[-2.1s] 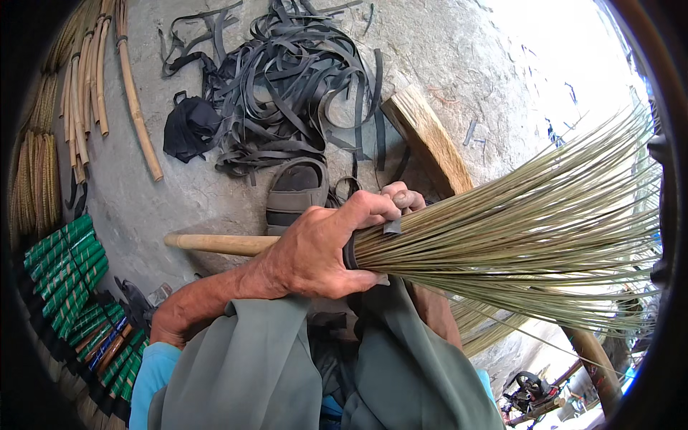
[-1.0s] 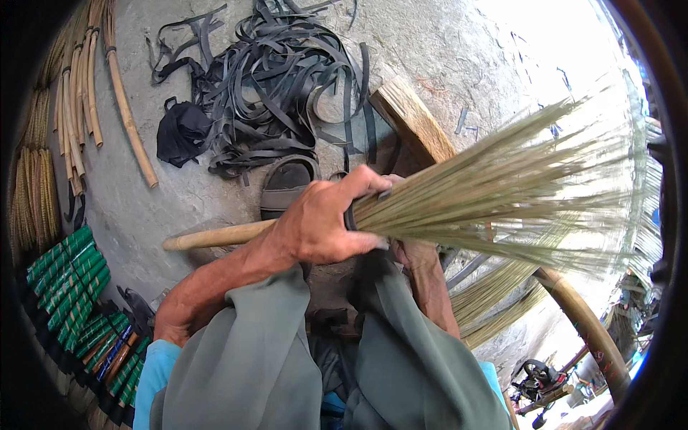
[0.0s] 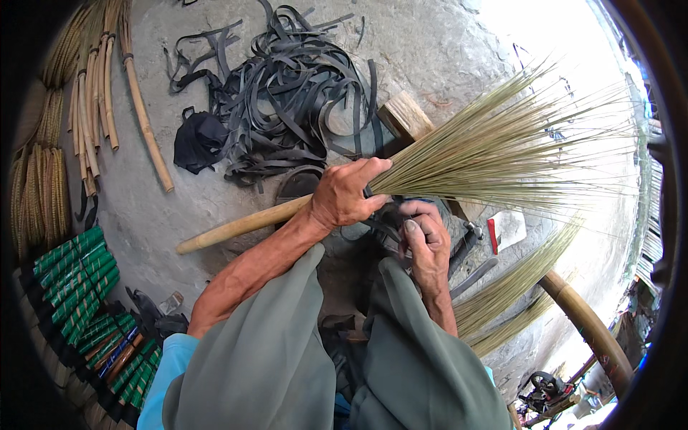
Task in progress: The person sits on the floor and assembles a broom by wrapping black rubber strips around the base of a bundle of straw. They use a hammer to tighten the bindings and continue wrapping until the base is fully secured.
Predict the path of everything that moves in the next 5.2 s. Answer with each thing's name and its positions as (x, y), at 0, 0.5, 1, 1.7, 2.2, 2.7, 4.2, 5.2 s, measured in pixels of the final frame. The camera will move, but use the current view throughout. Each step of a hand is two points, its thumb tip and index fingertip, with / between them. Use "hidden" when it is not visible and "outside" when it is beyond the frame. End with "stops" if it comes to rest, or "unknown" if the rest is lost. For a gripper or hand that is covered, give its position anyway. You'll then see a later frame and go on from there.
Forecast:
straw broom with bamboo handle: (417, 172) (447, 163) (463, 157) (434, 190) (425, 163) (419, 165) (400, 148) (396, 144)
black rubber strip: (392, 220) (398, 187) (399, 177) (392, 208) (385, 179) (379, 180) (381, 196) (374, 200)
left hand: (386, 197)/(388, 161) (388, 200)/(388, 176) (390, 201)/(388, 167) (382, 220)/(392, 197) (387, 195)/(383, 158) (386, 203)/(383, 158) (376, 185)/(371, 143) (377, 187)/(374, 142)
right hand: (408, 223)/(401, 232) (379, 149)/(387, 151) (387, 152)/(390, 151) (415, 194)/(405, 182) (395, 200)/(389, 207) (402, 214)/(408, 213) (411, 197)/(417, 189) (395, 189)/(393, 178)

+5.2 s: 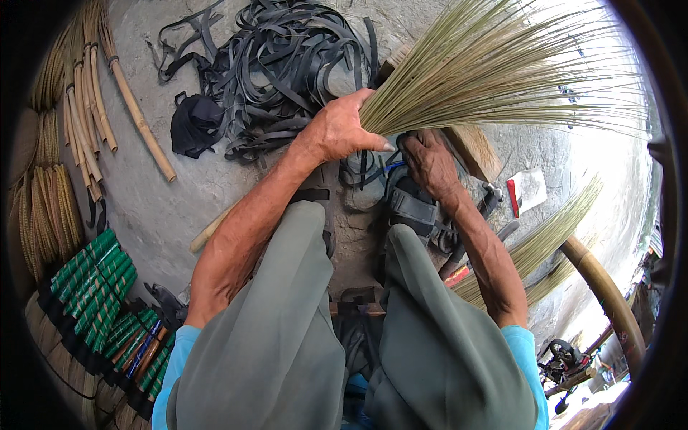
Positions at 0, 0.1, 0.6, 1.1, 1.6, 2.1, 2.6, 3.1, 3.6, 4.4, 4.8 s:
straw broom with bamboo handle: (403, 102) (403, 102) (403, 104) (405, 107) (408, 110) (426, 164) (419, 184) (424, 198) (426, 200) (408, 118) (415, 121)
black rubber strip: (385, 163) (385, 163) (376, 173) (378, 176) (383, 174) (377, 188) (369, 209) (395, 177) (396, 181) (407, 162) (408, 171)
left hand: (386, 149)/(379, 102) (386, 149)/(379, 101) (386, 149)/(381, 102) (388, 150)/(378, 103) (390, 152)/(379, 104) (397, 207)/(397, 140) (389, 230)/(393, 142) (383, 241)/(384, 155) (383, 244)/(384, 166) (386, 158)/(379, 109) (388, 156)/(382, 113)
right hand: (407, 151)/(403, 139) (415, 152)/(414, 138) (450, 242)/(451, 233) (408, 199)/(413, 181) (400, 192)/(408, 178) (409, 162)/(411, 148) (456, 178)/(418, 151) (404, 173)/(401, 163) (404, 187)/(400, 163) (408, 180)/(411, 178) (426, 202)/(422, 216)

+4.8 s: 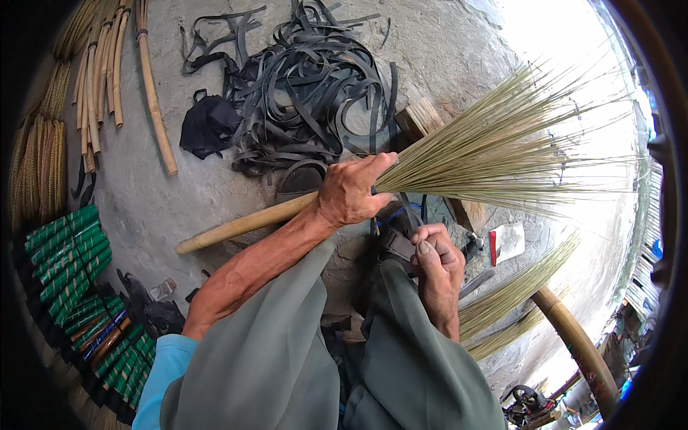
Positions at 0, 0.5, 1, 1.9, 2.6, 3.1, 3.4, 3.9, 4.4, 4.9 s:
straw broom with bamboo handle: (419, 169) (416, 177) (417, 174) (431, 174) (430, 170) (427, 170) (429, 169) (427, 168) (419, 176) (429, 178)
black rubber strip: (409, 213) (402, 178) (401, 177) (399, 185) (397, 182) (400, 187) (401, 187) (403, 185) (398, 180) (396, 196)
left hand: (388, 196)/(392, 156) (388, 197)/(390, 165) (390, 197)/(391, 157) (395, 199)/(398, 169) (396, 204)/(394, 161) (385, 193)/(384, 160) (385, 191)/(385, 164) (387, 186)/(386, 166) (391, 195)/(391, 158) (393, 207)/(404, 191)
right hand: (421, 243)/(414, 255) (384, 141)/(396, 142) (382, 145)/(393, 139) (411, 202)/(397, 209) (427, 189)/(406, 219) (408, 221)/(413, 227) (429, 217)/(417, 223) (421, 219)/(420, 226) (383, 143)/(392, 139) (429, 213)/(419, 202)

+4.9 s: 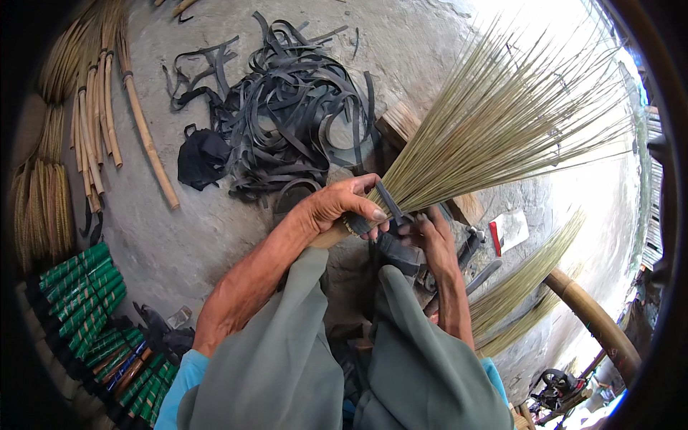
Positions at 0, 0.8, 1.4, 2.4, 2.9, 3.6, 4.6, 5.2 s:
straw broom with bamboo handle: (414, 181) (417, 170) (417, 150) (416, 162) (415, 157) (421, 166) (424, 173) (428, 163)
black rubber strip: (388, 202) (390, 190) (389, 168) (396, 175) (395, 175) (396, 186) (391, 186) (398, 175)
left hand: (380, 214)/(392, 197) (381, 205)/(375, 166) (385, 172)/(377, 146) (402, 195)/(392, 153) (398, 197)/(391, 152) (399, 204)/(396, 166) (398, 199)/(395, 167) (404, 188)/(398, 161)
right hand: (422, 214)/(411, 205) (399, 212)/(393, 219) (404, 189)/(398, 191) (442, 185)/(442, 160) (411, 198)/(407, 177) (407, 208)/(404, 193) (502, 242)/(504, 241) (498, 243)/(499, 244)

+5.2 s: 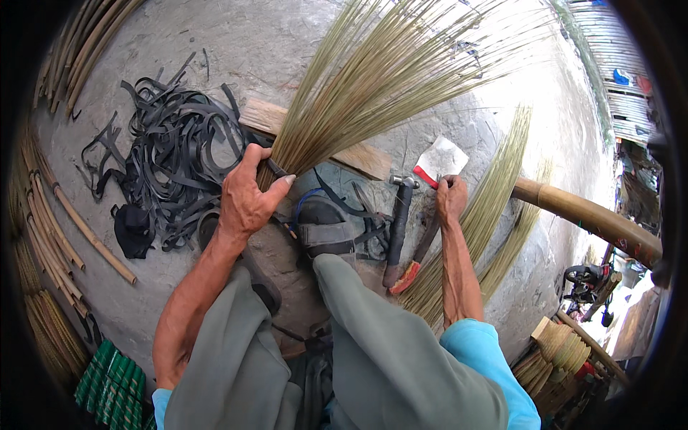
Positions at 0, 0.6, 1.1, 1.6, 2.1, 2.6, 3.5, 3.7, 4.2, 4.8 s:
straw broom with bamboo handle: (301, 142) (303, 141) (311, 137) stops
black rubber strip: (276, 169) (281, 169) (291, 165) (291, 163) (286, 165) (286, 165) (290, 171) (290, 177) (293, 175) (308, 183)
left hand: (287, 178)/(271, 155) (291, 180)/(275, 153) (302, 177)/(281, 150) (302, 174)/(280, 150) (297, 176)/(275, 152) (295, 177)/(274, 151) (296, 179)/(281, 162) (297, 181)/(287, 170) stops
right hand: (442, 180)/(444, 180) (448, 174)/(449, 174) (453, 163)/(452, 164) (457, 159)/(459, 162) (419, 167)/(415, 174) (299, 167)/(311, 170) (301, 173)/(307, 169) (299, 176)/(305, 172) (301, 178)/(301, 171) (366, 192)/(376, 180)

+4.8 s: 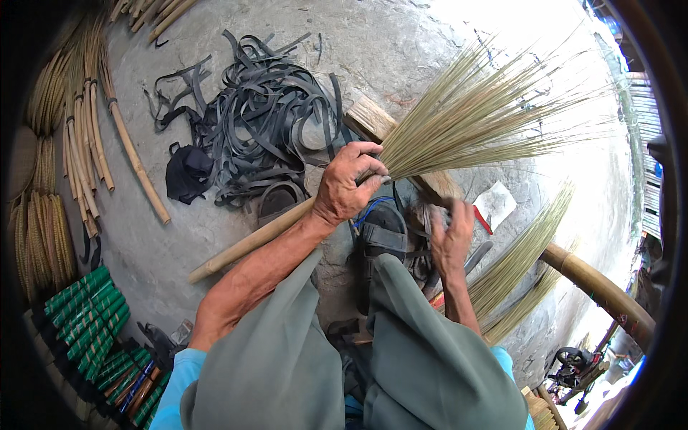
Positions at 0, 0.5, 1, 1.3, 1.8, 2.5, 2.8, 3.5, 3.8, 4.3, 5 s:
straw broom with bamboo handle: (409, 148) (413, 148) (413, 146) (412, 145) (411, 144) (410, 143) (408, 143) (403, 149) (391, 130) (377, 127) (404, 145)
black rubber strip: (393, 188) (394, 192) (393, 194) (395, 199) (393, 198) (392, 166) (392, 166) (385, 160) (373, 144) (364, 143) (390, 155)
hammer with black-wrapped handle: (432, 279) (465, 241) (413, 201) (412, 198) (422, 201) (421, 205) (406, 199) (435, 247) (434, 251) (428, 235) (428, 235)
left hand: (381, 179)/(381, 169) (389, 176)/(389, 166) (390, 174)/(389, 166) (392, 173)/(390, 164) (394, 174)/(390, 164) (396, 182)/(386, 146) (396, 184)/(386, 148) (371, 186)/(363, 149) (365, 171)/(349, 139) (337, 139)/(342, 169) (373, 160)/(361, 158)
right hand: (433, 213)/(444, 205) (454, 256)/(462, 253) (420, 227)/(429, 210) (421, 228)/(429, 210) (426, 224)/(433, 204) (423, 225)/(432, 204) (425, 228)/(432, 203) (425, 260)/(424, 267) (417, 265)/(416, 274) (413, 234)/(418, 235) (371, 185)/(369, 197)

